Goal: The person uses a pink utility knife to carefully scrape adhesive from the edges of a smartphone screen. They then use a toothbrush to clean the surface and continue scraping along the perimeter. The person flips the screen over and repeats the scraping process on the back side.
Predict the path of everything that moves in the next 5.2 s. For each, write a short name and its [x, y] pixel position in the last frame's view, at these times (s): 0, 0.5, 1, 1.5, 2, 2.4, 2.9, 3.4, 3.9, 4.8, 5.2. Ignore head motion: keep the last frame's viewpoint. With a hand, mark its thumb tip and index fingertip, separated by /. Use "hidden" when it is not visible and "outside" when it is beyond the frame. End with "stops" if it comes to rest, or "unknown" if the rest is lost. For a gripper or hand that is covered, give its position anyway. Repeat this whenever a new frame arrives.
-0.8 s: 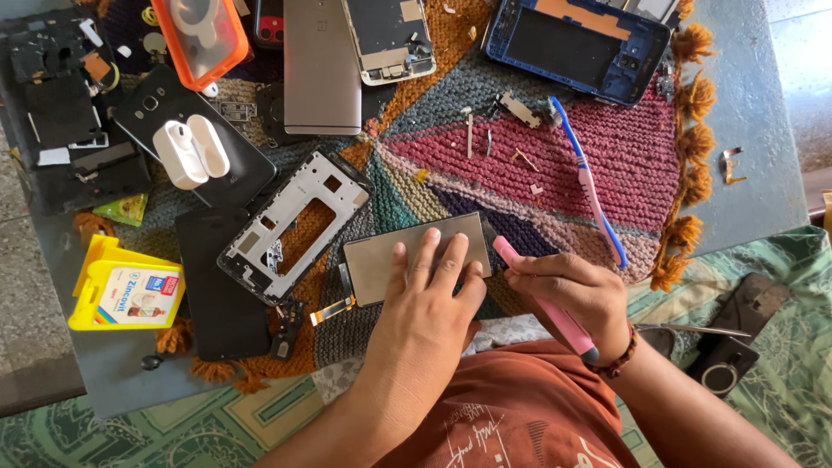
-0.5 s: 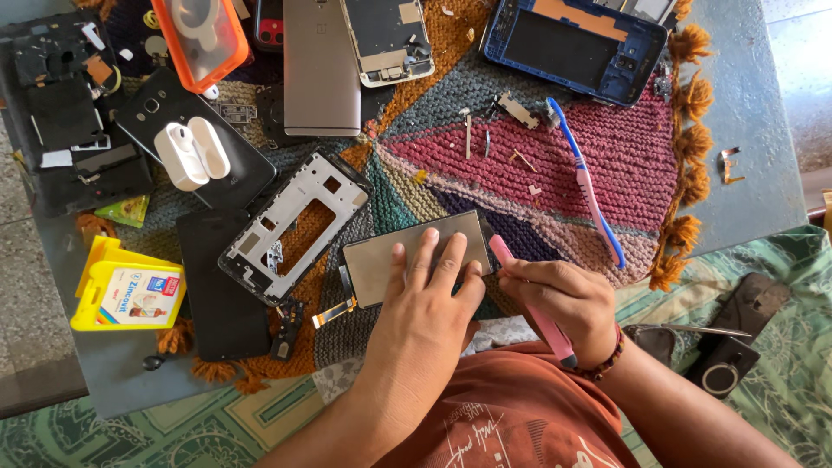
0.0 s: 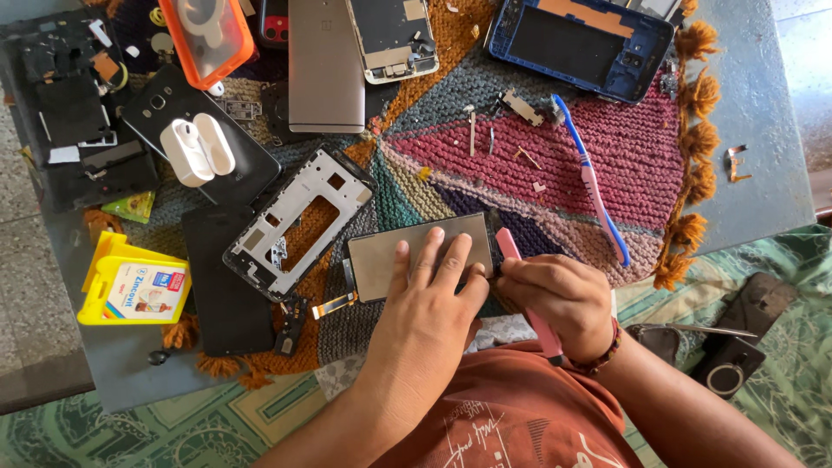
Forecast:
pink utility knife: [528, 291] [549, 301] [543, 297] [563, 294] [569, 309] [555, 310] [546, 310] [562, 310] [553, 311] [562, 310] [564, 310]
left hand: [467, 302]/[475, 265] [469, 297]/[488, 239] [465, 297]/[481, 246] [469, 310]/[490, 262] [468, 313]/[490, 259] stops
right hand: [513, 299]/[506, 283] [520, 281]/[529, 281] [511, 286]/[521, 280] [528, 275]/[540, 272] [531, 285]/[543, 284] [520, 285]/[531, 289] [515, 289]/[523, 289] [525, 287]/[537, 288] [520, 285]/[530, 291] [525, 283]/[537, 286] [527, 283]/[540, 289]

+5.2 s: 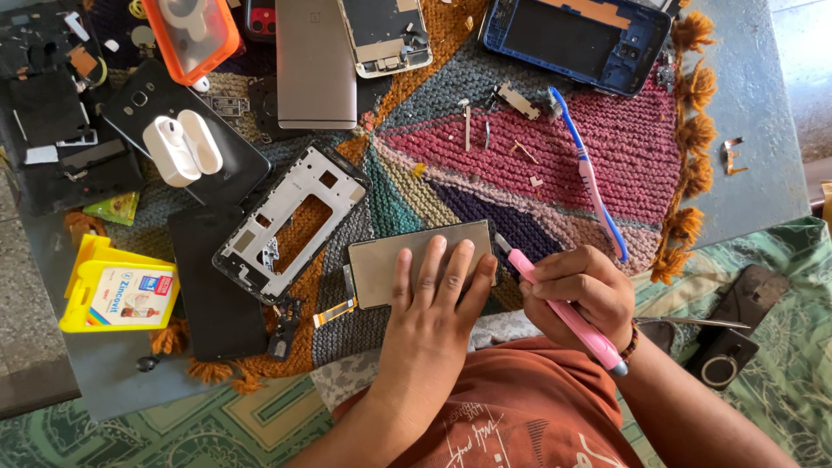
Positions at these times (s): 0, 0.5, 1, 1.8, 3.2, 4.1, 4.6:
pink utility knife: [564, 307] [559, 306] [551, 303] [562, 302] [576, 289] [662, 153] [644, 146]
right hand: [527, 279]/[540, 286] [522, 278]/[537, 285] [519, 275]/[530, 284] [525, 275]/[540, 280] [537, 264]/[550, 266] [641, 177]/[673, 163] [591, 196]/[608, 169]

